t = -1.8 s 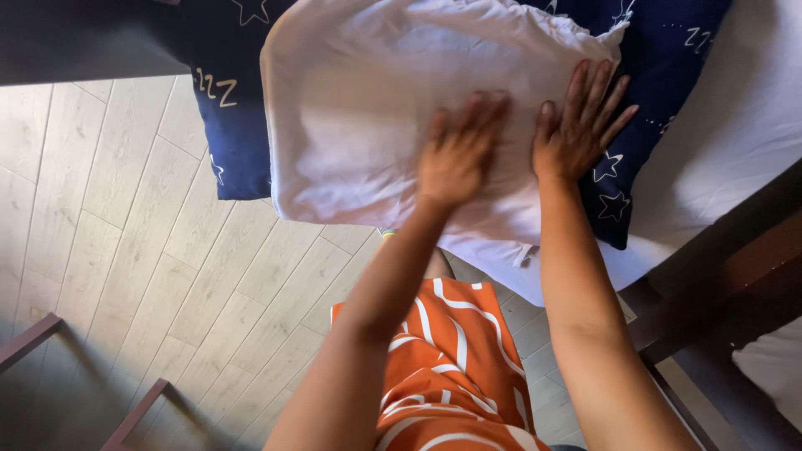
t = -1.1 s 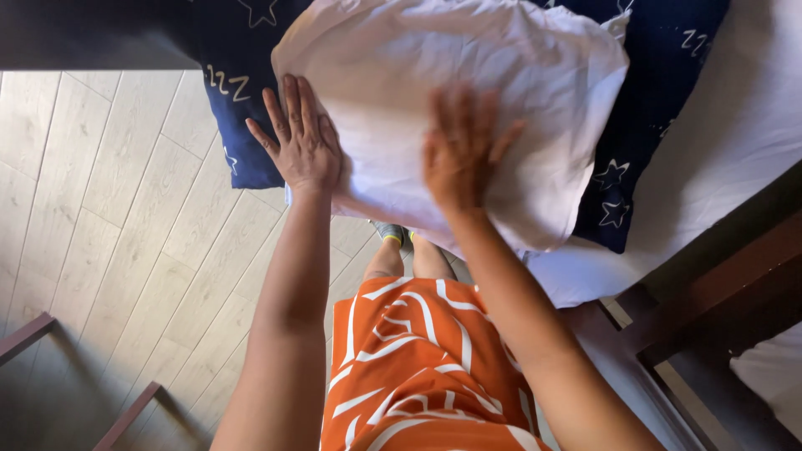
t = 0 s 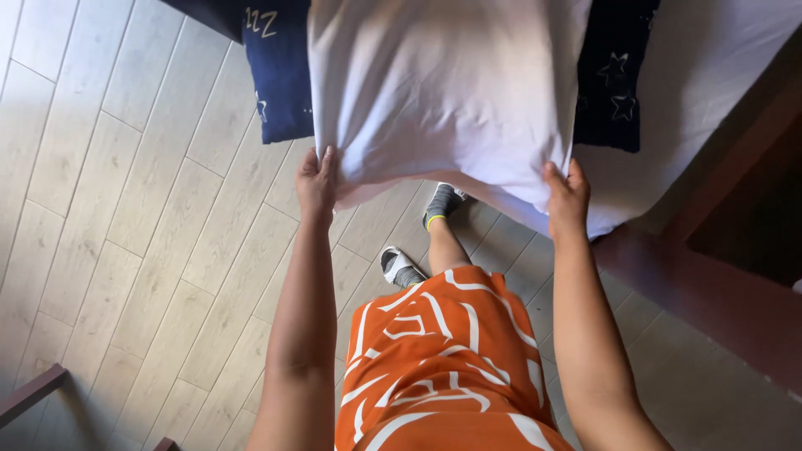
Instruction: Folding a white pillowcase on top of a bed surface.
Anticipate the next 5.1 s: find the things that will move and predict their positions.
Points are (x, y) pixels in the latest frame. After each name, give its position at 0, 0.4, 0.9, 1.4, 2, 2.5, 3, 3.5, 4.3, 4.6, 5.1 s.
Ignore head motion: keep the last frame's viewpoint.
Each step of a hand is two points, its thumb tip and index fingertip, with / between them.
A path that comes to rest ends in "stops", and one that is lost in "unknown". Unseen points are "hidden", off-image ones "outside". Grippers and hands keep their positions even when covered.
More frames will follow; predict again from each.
white pillowcase: (445, 90) (430, 135) (442, 171) (440, 146) (406, 35) (449, 33) (446, 71) (448, 81) (450, 77) (449, 75) (448, 83)
left hand: (329, 150)/(335, 150) (282, 173)/(288, 169) (254, 168)/(237, 128) (229, 140)/(200, 110) unknown
right hand: (547, 164)/(548, 157) (578, 182)/(574, 170) (638, 189)/(633, 181) (685, 151)/(678, 147) outside (596, 76)/(598, 68) (579, 113)/(580, 116) (576, 124)/(573, 123) (601, 83)/(586, 85) outside outside

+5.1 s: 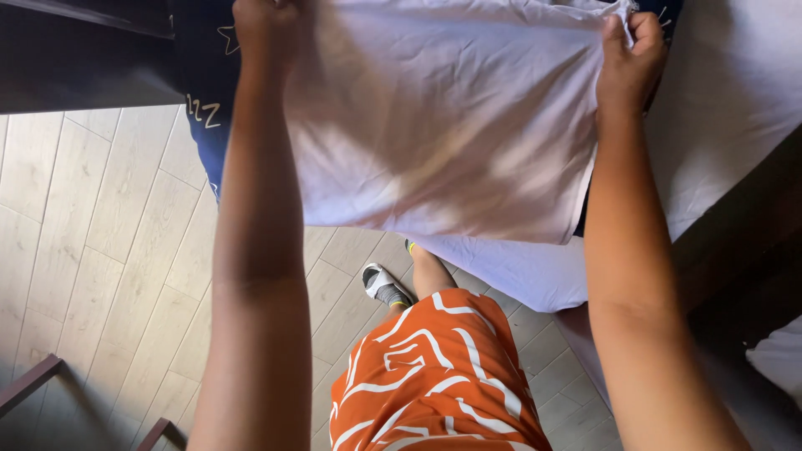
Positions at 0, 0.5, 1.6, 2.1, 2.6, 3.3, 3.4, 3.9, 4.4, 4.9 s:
white pillowcase: (445, 115) (434, 113) (434, 121) (431, 115) (439, 116) (438, 119) (442, 120) (429, 121) (439, 122) (446, 125)
left hand: outside outside (334, 28)/outside (333, 27)/outside (335, 32)/outside (335, 36)/outside (337, 34)/outside (520, 91)/(511, 40) (369, 74)/(346, 30) (341, 74)/(314, 34)
right hand: (607, 17)/(617, 28) (607, 15)/(617, 37) (429, 74)/(459, 38) (593, 34)/(620, 0) (594, 23)/(595, 31) (449, 86)/(467, 37) (508, 71)/(540, 26) (548, 71)/(576, 28) (533, 74)/(571, 31) (411, 136)/(427, 91)

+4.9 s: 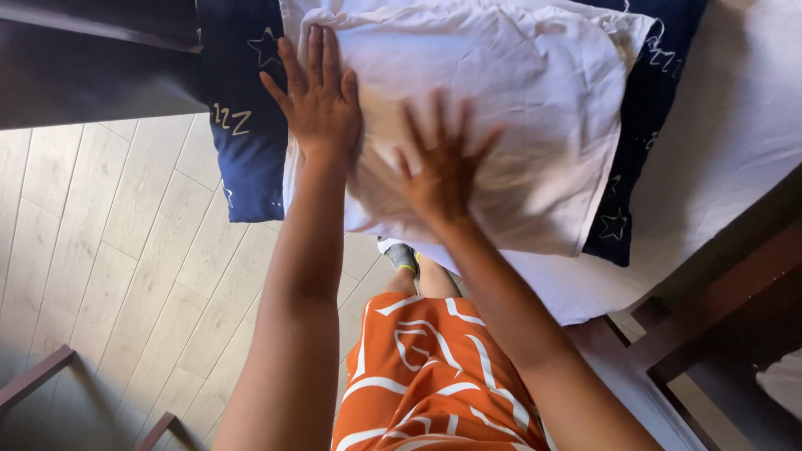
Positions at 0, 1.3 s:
white pillowcase: (454, 123) (448, 144)
left hand: (349, 68)/(324, 28) (353, 169)/(330, 130)
right hand: (418, 133)/(435, 87) (540, 138)/(591, 111)

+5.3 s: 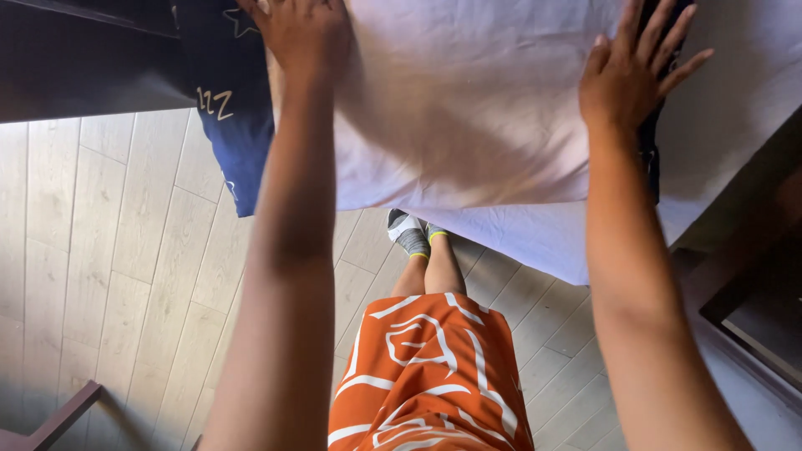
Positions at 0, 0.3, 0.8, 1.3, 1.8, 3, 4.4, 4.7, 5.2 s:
white pillowcase: (451, 98) (462, 104) (462, 97) (456, 111) (456, 120) (461, 125) (445, 124) stops
right hand: (594, 42)/outside (528, 78)/(561, 33) unknown

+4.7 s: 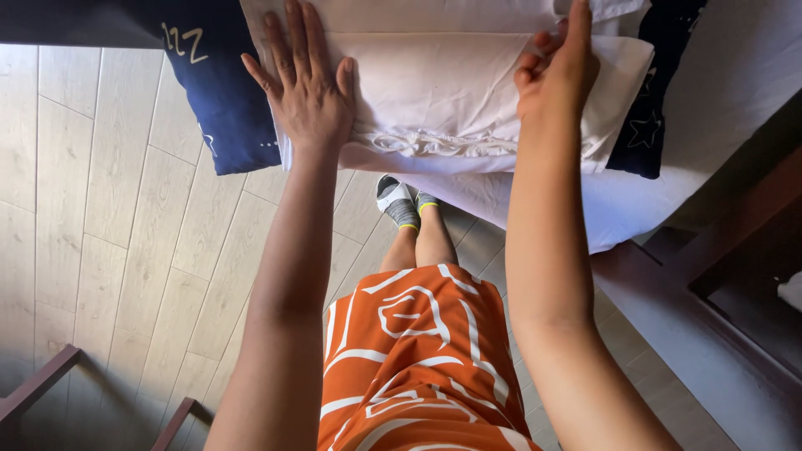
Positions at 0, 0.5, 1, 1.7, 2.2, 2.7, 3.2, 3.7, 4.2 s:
white pillowcase: (445, 85) (443, 85) (459, 81) (454, 79) (447, 91) (462, 103) (428, 6) outside outside
left hand: (351, 53)/(301, 6) (352, 54)/(306, 6) (257, 44)/(275, 19) (274, 90)/(225, 53) (276, 123)/(246, 96) (269, 80)/(265, 62) (247, 6)/outside (280, 44)/outside (311, 67)/outside
right hand: outside/(563, 23) (567, 4)/(565, 9) (634, 141)/(643, 109) (647, 142)/(661, 117) (592, 158)/(618, 136) (664, 86)/(673, 76) (620, 3)/outside (600, 49)/(579, 4) (543, 11)/(552, 14)

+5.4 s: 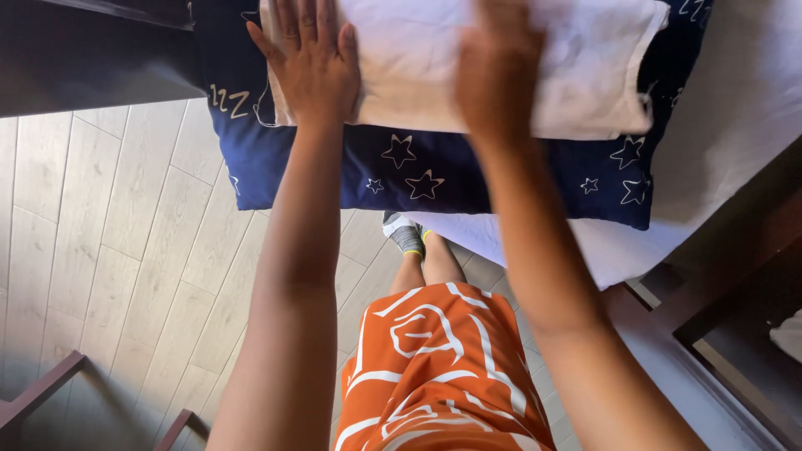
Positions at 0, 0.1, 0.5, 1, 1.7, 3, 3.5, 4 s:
white pillowcase: (445, 63) (455, 61) (447, 65) (438, 69) (436, 72) (440, 71) (451, 68) (478, 73)
left hand: (347, 25)/outside (345, 31)/outside (346, 25)/outside (559, 75)/(550, 22) (313, 21)/outside (310, 24)/outside unknown
right hand: (461, 41)/outside (355, 42)/outside (493, 40)/outside (555, 49)/(597, 16) (550, 52)/(595, 19) (560, 52)/(606, 14) (630, 38)/(653, 7) (689, 131)/(686, 132)

